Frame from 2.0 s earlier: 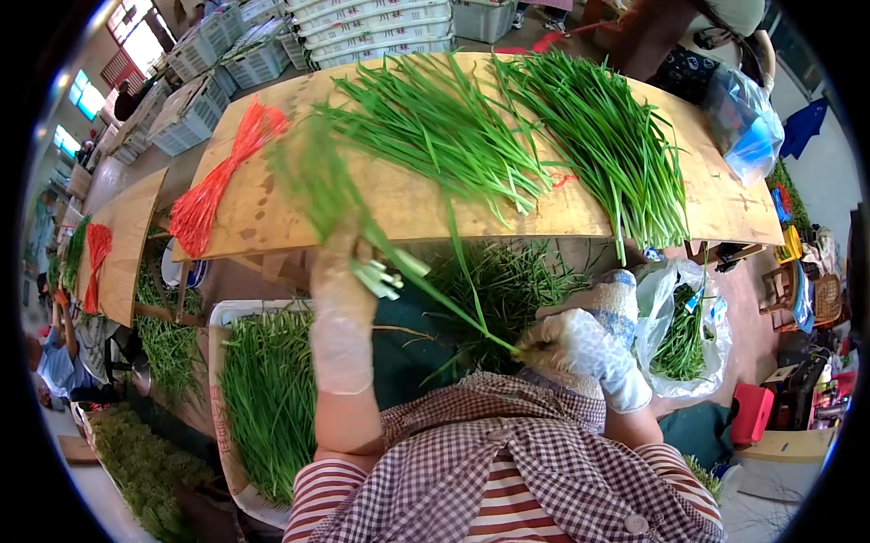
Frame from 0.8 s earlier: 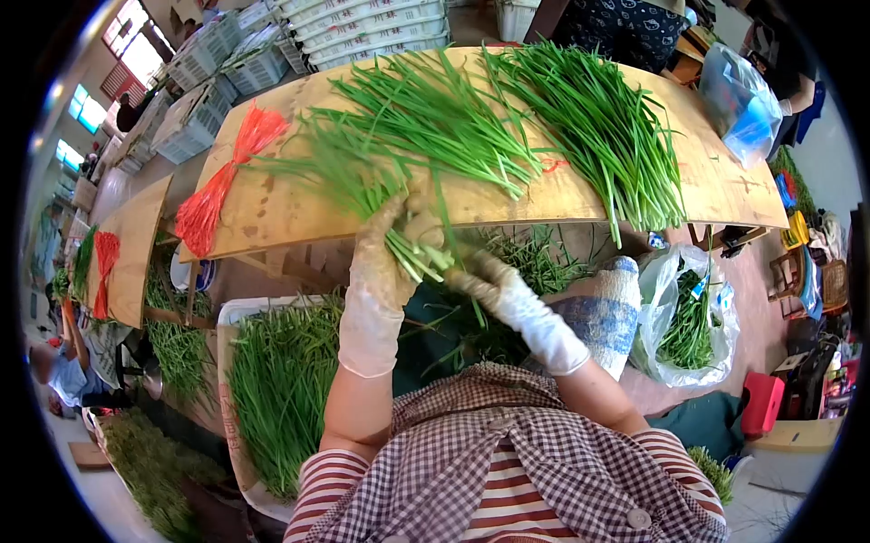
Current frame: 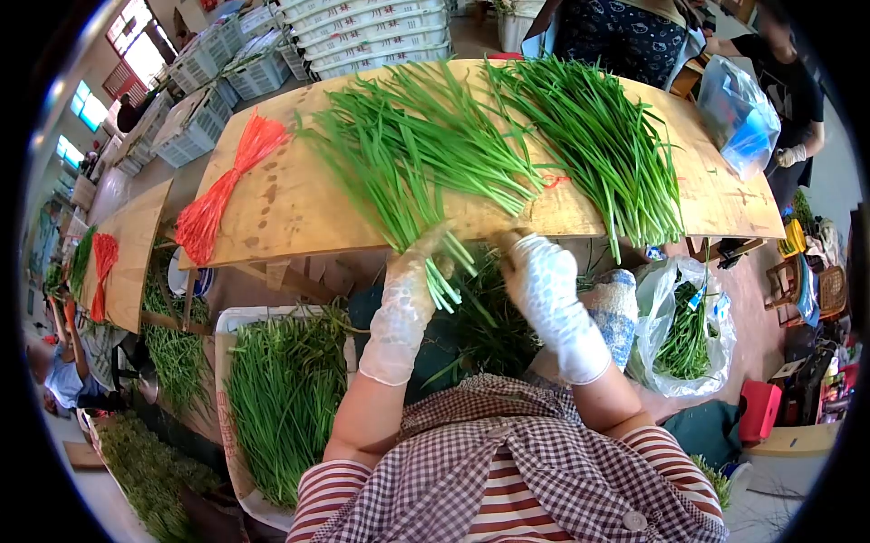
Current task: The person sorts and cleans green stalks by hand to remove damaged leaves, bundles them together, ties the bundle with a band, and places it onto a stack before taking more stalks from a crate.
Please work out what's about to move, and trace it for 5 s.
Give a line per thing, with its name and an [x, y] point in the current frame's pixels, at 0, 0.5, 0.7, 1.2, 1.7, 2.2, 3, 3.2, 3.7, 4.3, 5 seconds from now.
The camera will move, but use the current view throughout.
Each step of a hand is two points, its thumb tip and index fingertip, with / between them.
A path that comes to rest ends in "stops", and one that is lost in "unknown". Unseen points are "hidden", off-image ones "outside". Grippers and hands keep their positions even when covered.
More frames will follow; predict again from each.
bunch of green chive stalks: [394, 201] [331, 205] [354, 195] [325, 216] [394, 212] [404, 210] [372, 206] [402, 209] [351, 207] [399, 210] [345, 220]
left hand: [442, 227]/[455, 223] [353, 227]/[377, 196] [393, 216]/[412, 205] [387, 235]/[384, 239] [429, 243]/[436, 244] [442, 243]/[451, 252] [402, 229]/[418, 234] [444, 233]/[451, 236] [369, 208]/[377, 223] [446, 236]/[454, 241] [393, 229]/[401, 229]
right hand: [507, 256]/[506, 242] [508, 216]/[519, 210] [520, 194]/[527, 194] [501, 227]/[491, 234] [467, 270]/[460, 284] [453, 263]/[464, 254] [516, 228]/[526, 232] [481, 278]/[492, 272] [515, 353]/[521, 343] [498, 269]/[508, 262] [509, 242]/[515, 225]

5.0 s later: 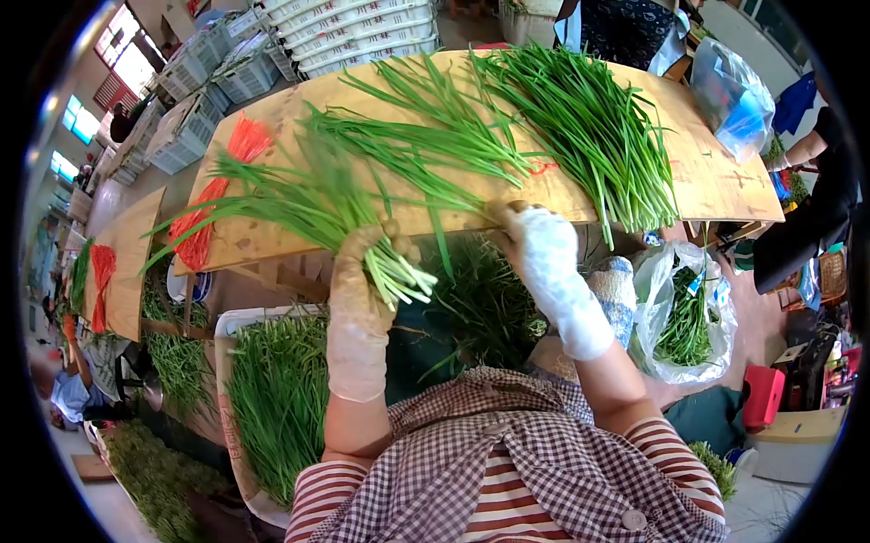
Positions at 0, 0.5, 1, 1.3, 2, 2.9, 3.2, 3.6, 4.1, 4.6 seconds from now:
bunch of green chive stalks: [326, 217] [389, 218] [305, 191] [377, 190] [366, 202] [350, 196] [367, 186] [377, 191] [336, 184] [379, 191]
left hand: [374, 223]/[384, 223] [448, 246]/[433, 235] [348, 192]/[360, 185] [440, 214]/[432, 210] [435, 229]/[419, 223] [414, 228]/[413, 227] [430, 214]/[426, 202] [441, 216]/[434, 207] [388, 198]/[374, 185] [429, 211]/[432, 205]
right hand: [497, 232]/[502, 214] [457, 268]/[457, 262] [527, 183]/[544, 182] [491, 233]/[505, 231] [484, 260]/[476, 264] [521, 214]/[530, 211] [501, 182]/[522, 186] [495, 225]/[476, 236] [493, 302]/[503, 297] [508, 198]/[520, 197]

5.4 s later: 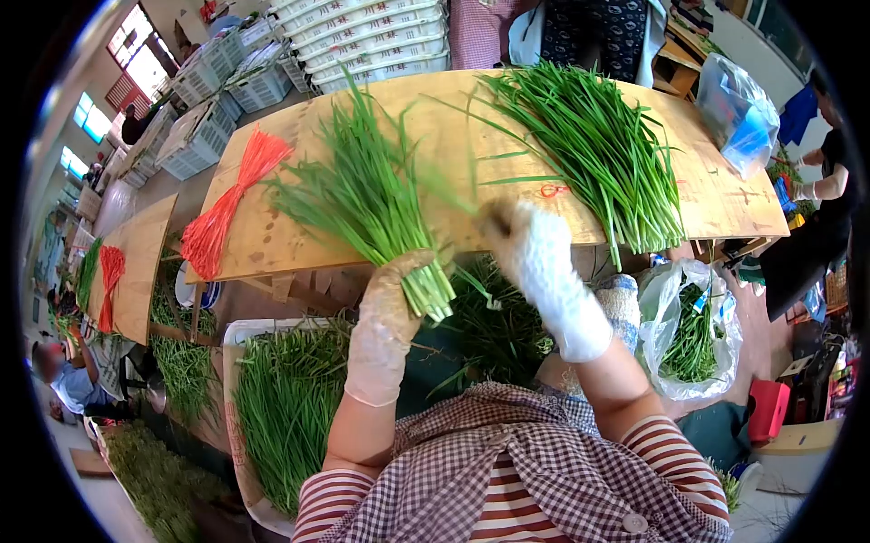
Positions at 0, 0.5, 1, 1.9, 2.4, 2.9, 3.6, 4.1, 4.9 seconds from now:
bunch of green chive stalks: [377, 210] [389, 225] [267, 237] [445, 180] [459, 216] [448, 213] [452, 241] [605, 96] [630, 143]
left hand: [426, 255]/[430, 231] [446, 265]/[432, 246] [334, 282]/[313, 236] [500, 228]/[517, 221] [511, 284]/[522, 266] [511, 262]/[518, 258] [512, 291]/[520, 264] outside/[549, 6] [629, 197]/[640, 168]
right hand: [481, 216]/[495, 216] [461, 271]/[464, 269] [453, 281]/[477, 265] [553, 189]/[561, 156] [614, 122]/[596, 114] [604, 330]/[610, 291] [516, 368]/[524, 332] [653, 218]/[676, 167] [670, 174]/[695, 171]

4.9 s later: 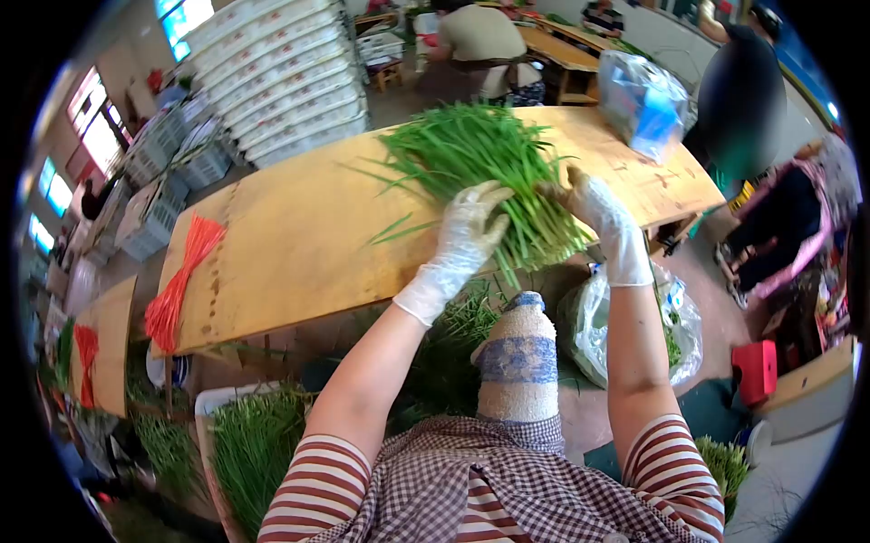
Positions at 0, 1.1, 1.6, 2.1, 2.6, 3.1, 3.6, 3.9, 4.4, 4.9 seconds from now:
bunch of green chive stalks: hidden [270, 523] [276, 516] [264, 512] [268, 495] [268, 492] [208, 436] [268, 470] [209, 338] [241, 292]
left hand: [503, 220]/[508, 190] outside outside outside [298, 542]/[287, 539] [290, 525]/[271, 524] [306, 537]/outside outside [226, 475]/[212, 466] [180, 264]/[181, 243]
right hand: [542, 187]/[576, 175] [298, 499]/[294, 487] [299, 516]/[302, 506] [296, 539]/[305, 532] [266, 509]/[288, 518] [295, 515]/[302, 516] [197, 474]/[207, 485] [272, 498]/[286, 505] [194, 433]/[206, 432] [294, 394]/[286, 379]

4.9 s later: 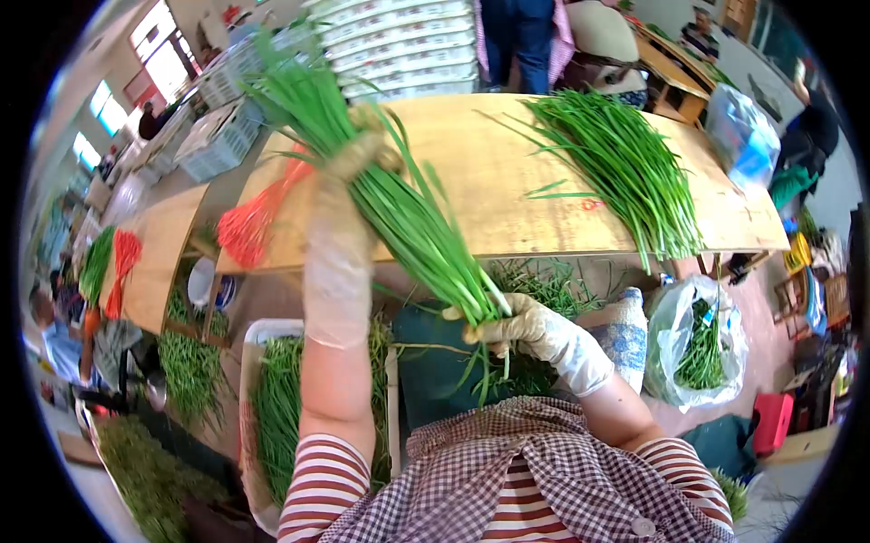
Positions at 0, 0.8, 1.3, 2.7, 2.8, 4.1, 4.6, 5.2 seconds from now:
bunch of green chive stalks: [394, 210] [296, 199] [443, 273] [447, 254] [414, 221] [496, 276] [462, 281] [471, 249]
left hand: [379, 146]/[373, 126] [211, 129]/[217, 133] [398, 198]/[400, 226] [394, 176]/[413, 184] [368, 186]/[384, 183] [439, 221]/[451, 234] [400, 218]/[419, 209] [399, 229]/[423, 218]
right hand: [472, 332]/[451, 315] [628, 336]/[606, 304] [603, 300]/[597, 299] [596, 321]/[582, 308] [623, 341]/[606, 334] [612, 265]/[600, 259] [595, 287]/[593, 270] [590, 266]/[601, 240]

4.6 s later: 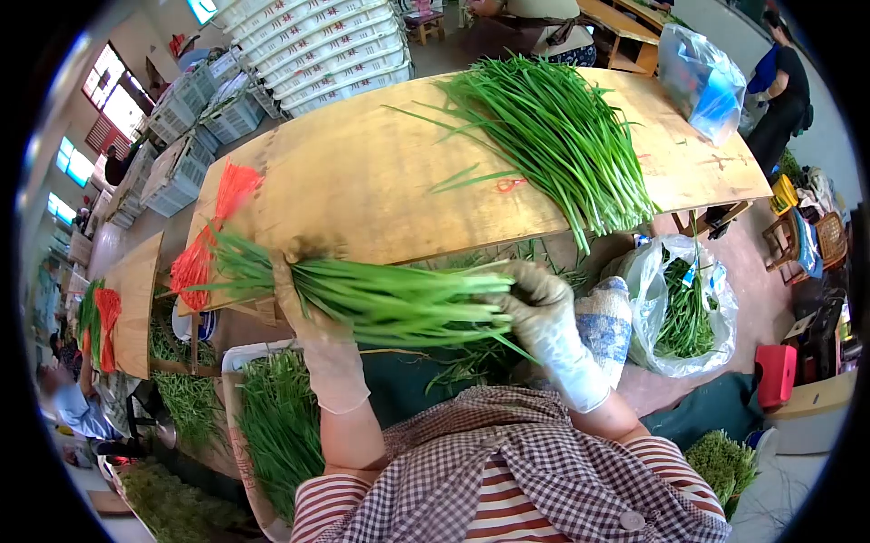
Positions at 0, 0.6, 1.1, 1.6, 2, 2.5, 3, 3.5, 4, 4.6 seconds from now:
bunch of green chive stalks: [367, 296] [380, 259] [378, 264] [376, 257] [394, 268] [360, 279] [383, 287] [353, 267] [370, 266] [368, 279]
left hand: [274, 257]/[290, 243] [284, 262]/[306, 245] [292, 258]/[318, 250] [287, 261]/[302, 245] [291, 261]/[312, 253] [274, 272]/[288, 260] [296, 266]/[316, 259] [269, 270]/[283, 256] [282, 266]/[297, 247] [269, 252]/[288, 245]
right hand: [483, 296]/[480, 275] [482, 269]/[495, 234] [480, 260]/[484, 237] [619, 236]/[606, 218] [491, 267]/[486, 244] [648, 267]/[630, 265] [475, 267]/[464, 252] [543, 265]/[547, 251] [446, 306]/[456, 281] [457, 322]/[451, 308]

